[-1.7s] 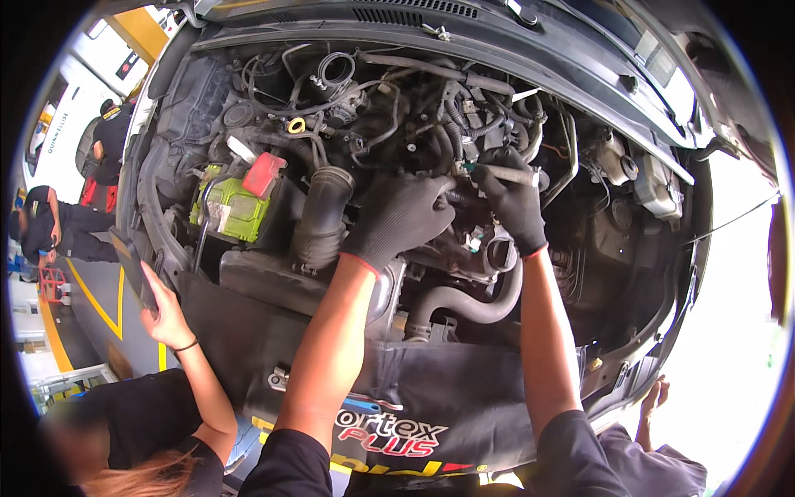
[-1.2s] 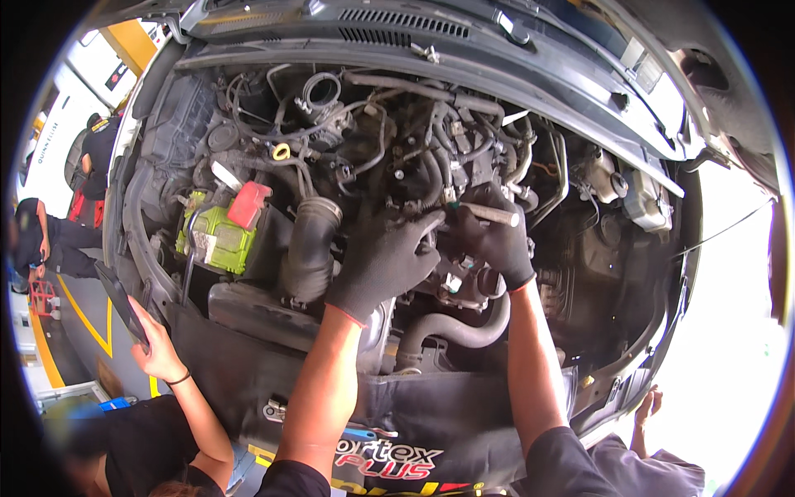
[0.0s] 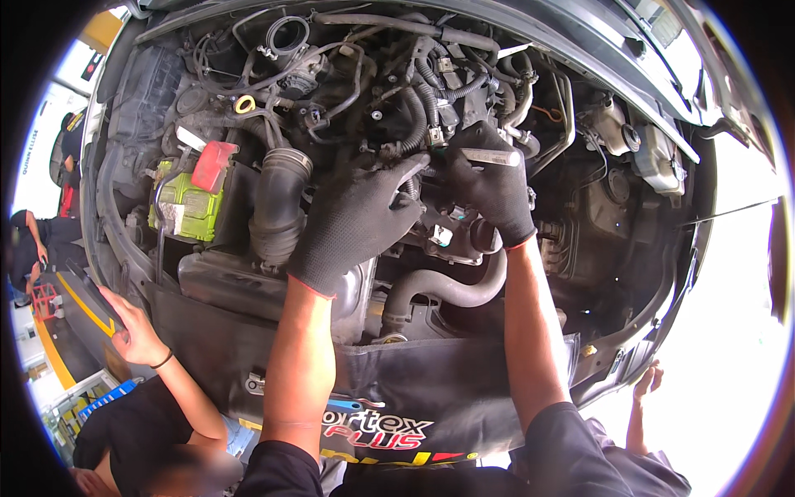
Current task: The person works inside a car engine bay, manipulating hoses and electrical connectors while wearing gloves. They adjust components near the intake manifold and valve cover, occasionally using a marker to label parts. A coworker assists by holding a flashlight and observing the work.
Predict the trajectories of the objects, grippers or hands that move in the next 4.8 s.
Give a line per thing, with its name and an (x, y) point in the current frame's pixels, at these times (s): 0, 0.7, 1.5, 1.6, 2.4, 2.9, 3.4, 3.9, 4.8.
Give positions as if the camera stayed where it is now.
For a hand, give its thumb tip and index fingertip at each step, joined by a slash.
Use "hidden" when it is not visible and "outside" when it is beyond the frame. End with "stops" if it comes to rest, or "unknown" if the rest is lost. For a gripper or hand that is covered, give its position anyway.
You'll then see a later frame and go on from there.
white paint marker with teal tip: (488, 157) (490, 157) (490, 162) (490, 162) (488, 156) (493, 155) (521, 107) (502, 102) (492, 105)
left hand: (406, 196)/(423, 151) (407, 196)/(422, 152) (404, 200)/(421, 155) (404, 201)/(421, 156) (400, 194)/(419, 153) (396, 196)/(415, 153) (409, 89)/(411, 90) (438, 82)/(418, 71) (429, 79)/(418, 75)
right hand: (453, 151)/(456, 146) (453, 153)/(458, 147) (453, 153)/(455, 150) (455, 155)/(455, 151) (455, 147)/(457, 147) (458, 146)/(460, 146) (491, 102)/(489, 93) (464, 108)/(463, 103) (459, 101)/(463, 99)

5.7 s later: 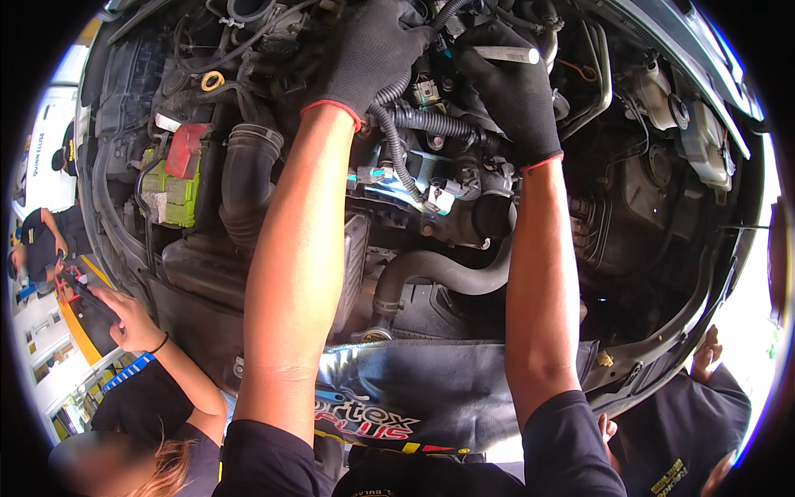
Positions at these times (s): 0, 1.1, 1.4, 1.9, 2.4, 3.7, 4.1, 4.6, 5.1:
white paint marker with teal tip: (499, 53) (499, 54) (499, 53) (504, 52) (501, 52) (511, 11) (505, 8) stops
left hand: (429, 27)/(418, 23) (430, 31)/(420, 29) (428, 30)/(418, 27) (429, 30)/(421, 27) (427, 28)/(418, 28) (430, 22)/outside (429, 27)/(431, 0) (431, 25)/outside (429, 25)/outside
right hand: (457, 52)/(459, 48) (458, 51)/(460, 48) (458, 51)/(462, 48) (461, 50)/(465, 47) (461, 48)/(463, 48) (481, 6)/(493, 14) stops

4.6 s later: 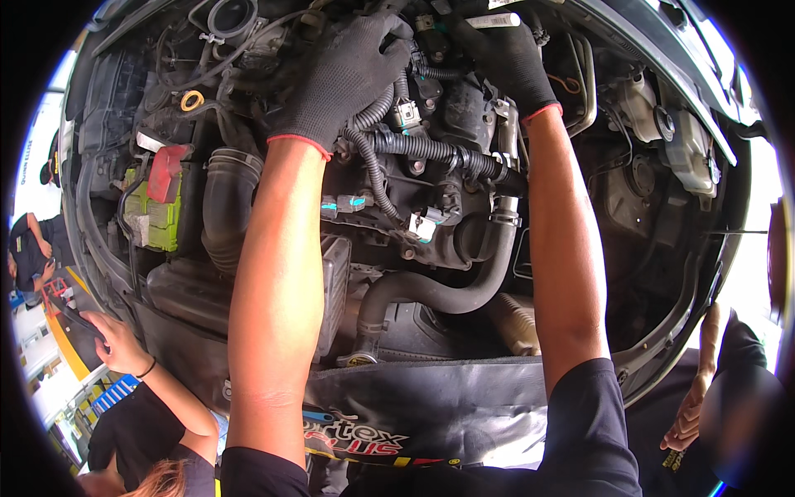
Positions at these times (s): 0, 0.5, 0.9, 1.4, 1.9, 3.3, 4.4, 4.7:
white paint marker with teal tip: (487, 21) (488, 18) (489, 17) (490, 20) (542, 27) (502, 3) (487, 1) outside
left hand: (413, 42)/(414, 0) (411, 42)/(412, 10) (407, 42)/(400, 27) (408, 44)/(404, 32) (416, 32)/(411, 27) (402, 28)/(395, 18) (399, 30)/(392, 19) (398, 21)/outside
right hand: (457, 26)/(470, 34) (459, 23)/(471, 28) (460, 19)/(473, 27) (459, 29)/(451, 22) (510, 35)/(499, 10) (473, 5)/(475, 1) (464, 7)/(474, 10) outside

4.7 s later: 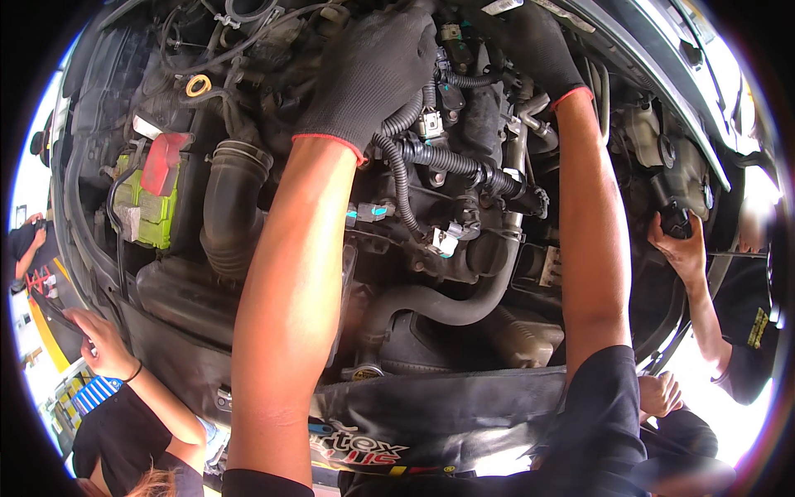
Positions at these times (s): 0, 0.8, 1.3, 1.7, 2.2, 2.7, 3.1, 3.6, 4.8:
white paint marker with teal tip: (499, 6) hidden hidden hidden hidden hidden hidden (711, 364) outside
left hand: (432, 28)/outside (435, 23)/(427, 16) (431, 23)/(425, 20) (432, 24)/(427, 21) (430, 25)/(423, 25) (426, 25)/(420, 25) (430, 23)/outside (491, 45)/outside outside
right hand: (475, 10)/(481, 1) (452, 12)/(470, 8) (445, 11)/(467, 9) (455, 8)/outside (452, 6)/outside (448, 5)/outside (475, 20)/(486, 13) (704, 294)/(687, 285) outside

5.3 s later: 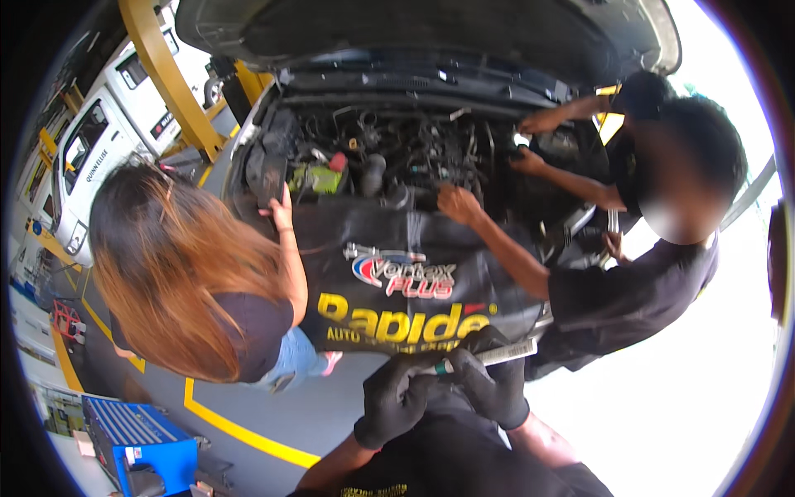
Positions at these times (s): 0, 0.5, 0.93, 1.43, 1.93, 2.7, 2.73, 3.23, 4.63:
white paint marker with teal tip: (491, 357) (495, 297) (430, 252) (416, 256) (428, 254) stops
left hand: (430, 373)/(432, 356) (427, 358)/(420, 333) (407, 377)/(401, 360) (426, 365)/(419, 350) (428, 244)/(429, 234) (402, 176)/(388, 184) (402, 177)/(387, 185) (404, 179)/(389, 184) (403, 175)/(389, 174)
right hand: (451, 359)/(455, 358) (475, 309)/(479, 294) (434, 265)/(434, 249) (439, 260)/(437, 248) (461, 248)/(463, 244) (448, 148)/(444, 146) (444, 151)/(440, 150) (430, 159)/(427, 159) (421, 123)/(421, 122)

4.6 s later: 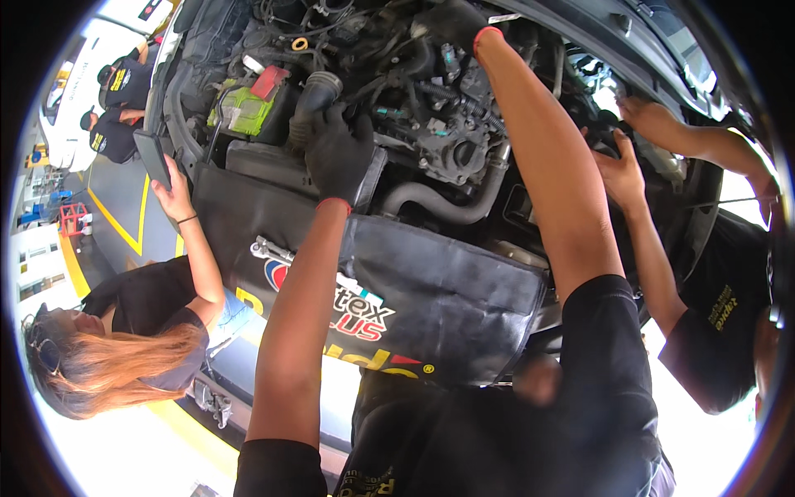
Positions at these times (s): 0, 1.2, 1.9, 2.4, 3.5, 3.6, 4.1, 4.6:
white electrical connector on wiring harness: hidden (415, 70) (431, 59) (433, 60) (425, 24) (421, 22) (394, 13) (426, 31)
left hand: (352, 122)/(331, 115) (353, 147)/(340, 133) (364, 140)/(348, 128) (420, 63)/(414, 57) (422, 32)/(417, 30) (385, 23)/(385, 26) (388, 11)/(394, 20) (445, 30)/(439, 10)
right hand: (420, 17)/(423, 13) (424, 50)/(418, 40) (443, 47)/(435, 41) (443, 45)/(439, 41) (456, 34)/(447, 25) (444, 42)/(437, 31) (455, 51)/(457, 35) (429, 33)/(423, 25)

